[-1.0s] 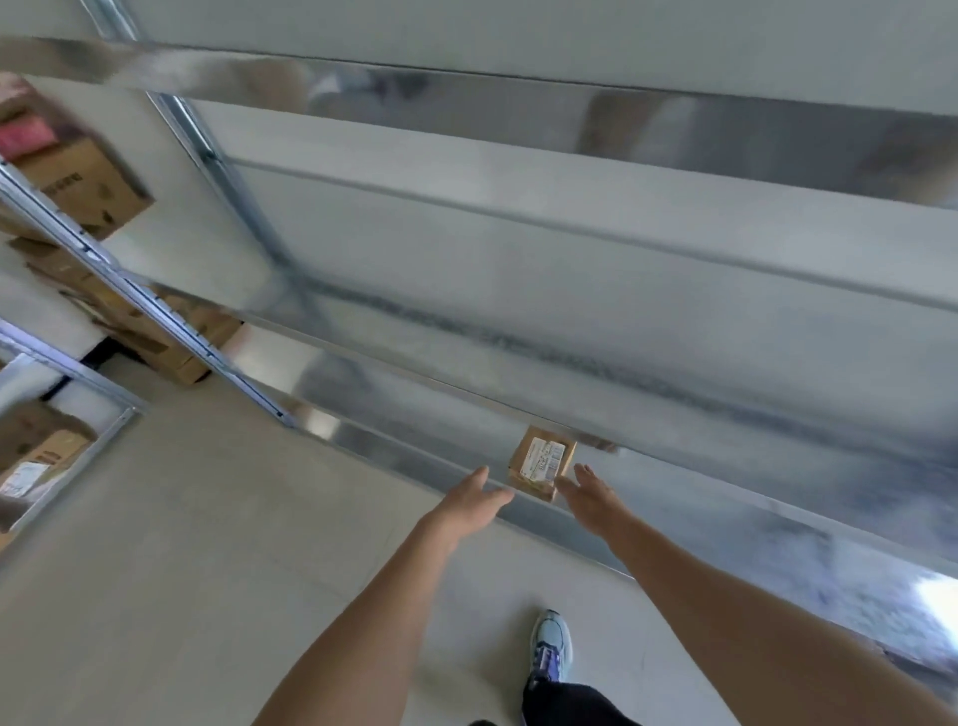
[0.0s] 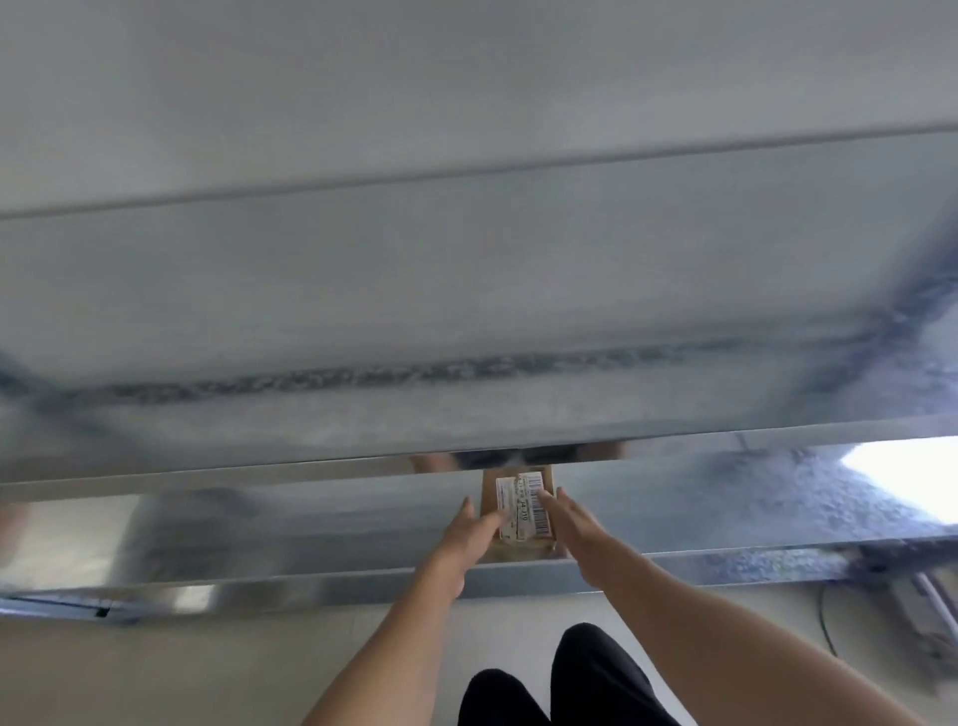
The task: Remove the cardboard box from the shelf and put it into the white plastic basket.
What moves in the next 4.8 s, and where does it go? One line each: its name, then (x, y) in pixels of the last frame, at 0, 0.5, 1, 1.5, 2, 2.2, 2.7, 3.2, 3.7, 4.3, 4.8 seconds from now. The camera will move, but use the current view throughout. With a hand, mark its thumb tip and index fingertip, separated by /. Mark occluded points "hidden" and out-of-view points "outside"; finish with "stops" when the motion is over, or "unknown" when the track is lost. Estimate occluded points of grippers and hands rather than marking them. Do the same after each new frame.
small cardboard box with white label: (519, 509) (563, 506) (756, 631) outside hidden hidden hidden hidden hidden outside outside
left hand: (513, 503)/(474, 496) (557, 505)/(558, 495) (771, 677)/(767, 646) unknown
right hand: (538, 491)/(543, 499) (579, 489)/(573, 495) (788, 657)/(762, 634) unknown

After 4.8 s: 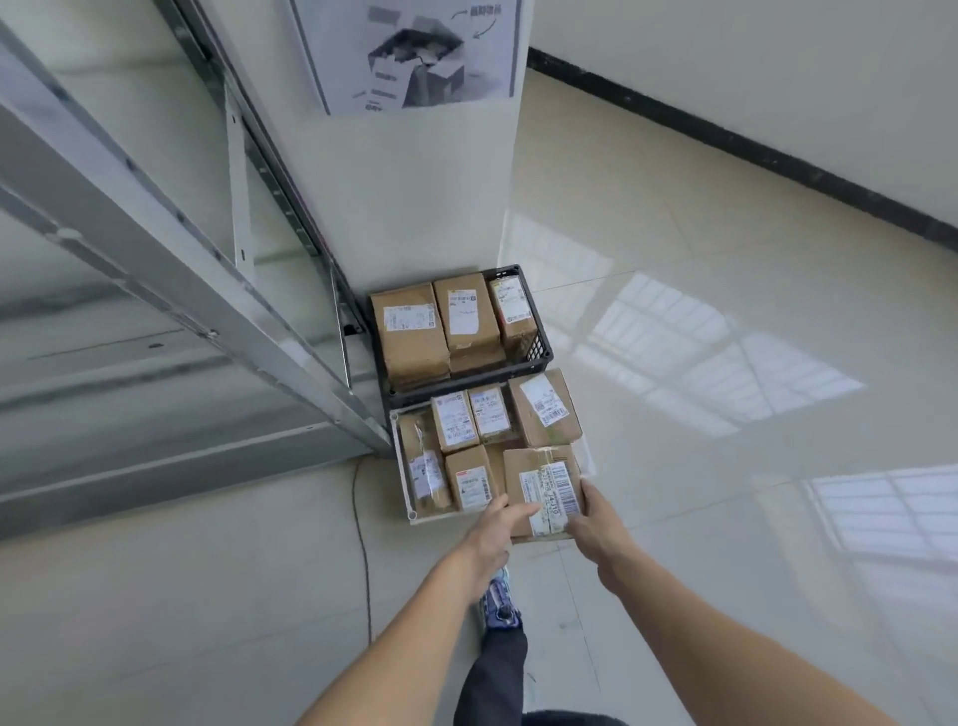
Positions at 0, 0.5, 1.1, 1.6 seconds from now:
small cardboard box with white label: (543, 491) (528, 466) (512, 466) (509, 467)
left hand: (543, 499)/(508, 489) (526, 470)/(501, 473) (512, 468)/(489, 475) (507, 474)/(492, 479)
right hand: (556, 524)/(556, 494) (543, 495)/(544, 465) (531, 487)/(530, 458) (529, 473)/(527, 460)

